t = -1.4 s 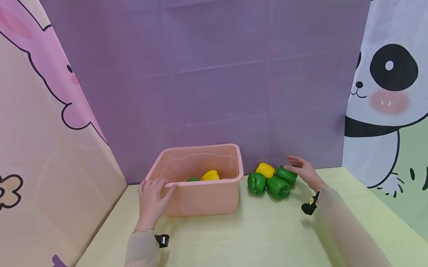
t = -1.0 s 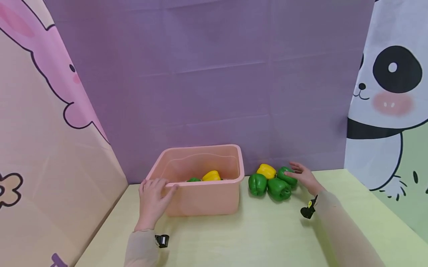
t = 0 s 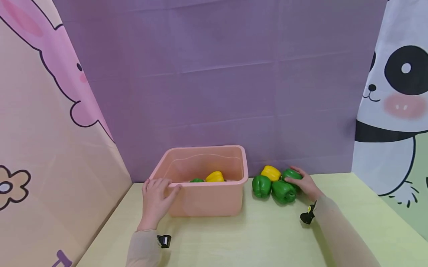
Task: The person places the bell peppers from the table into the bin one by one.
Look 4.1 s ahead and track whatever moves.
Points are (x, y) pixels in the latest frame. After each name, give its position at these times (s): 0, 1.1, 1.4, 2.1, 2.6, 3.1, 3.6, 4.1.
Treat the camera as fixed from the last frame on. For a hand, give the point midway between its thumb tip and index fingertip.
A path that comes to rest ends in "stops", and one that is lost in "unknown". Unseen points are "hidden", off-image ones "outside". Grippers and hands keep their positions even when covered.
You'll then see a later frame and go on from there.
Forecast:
green bell pepper: (292, 179) (296, 177) (297, 175) (297, 171) (297, 170) (292, 171) (289, 170) (288, 168)
right hand: (280, 171) (284, 169) (285, 167) (286, 162) (285, 162) (281, 163) (277, 162) (276, 161)

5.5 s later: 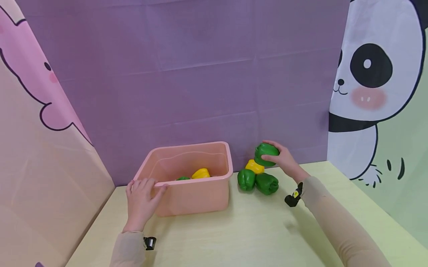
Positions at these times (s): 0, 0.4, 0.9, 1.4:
right hand: (255, 148) (254, 147) (252, 145) (249, 142)

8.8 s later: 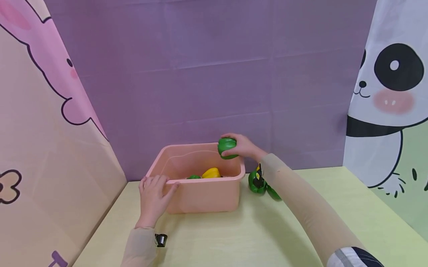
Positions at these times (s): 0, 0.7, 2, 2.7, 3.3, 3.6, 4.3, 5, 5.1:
green bell pepper: (227, 148) (225, 152) (224, 157) (224, 160) (225, 163) (224, 163) (225, 166) (226, 174) (226, 174)
right hand: (216, 145) (213, 150) (212, 158) (212, 161) (212, 164) stops

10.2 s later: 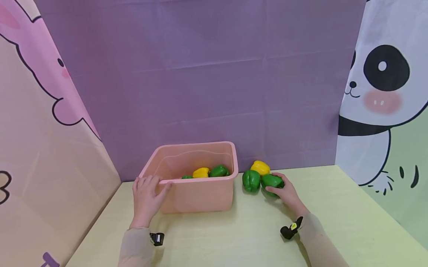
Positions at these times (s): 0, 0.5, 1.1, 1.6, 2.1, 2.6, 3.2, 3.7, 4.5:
green bell pepper: (272, 185) (272, 183) (274, 182) (274, 179) (274, 178) (273, 178) (272, 178) (272, 176) (273, 175)
right hand: (262, 179) (262, 178) (264, 175) (263, 173) (263, 172) (263, 172) (262, 172) (263, 171) (264, 169)

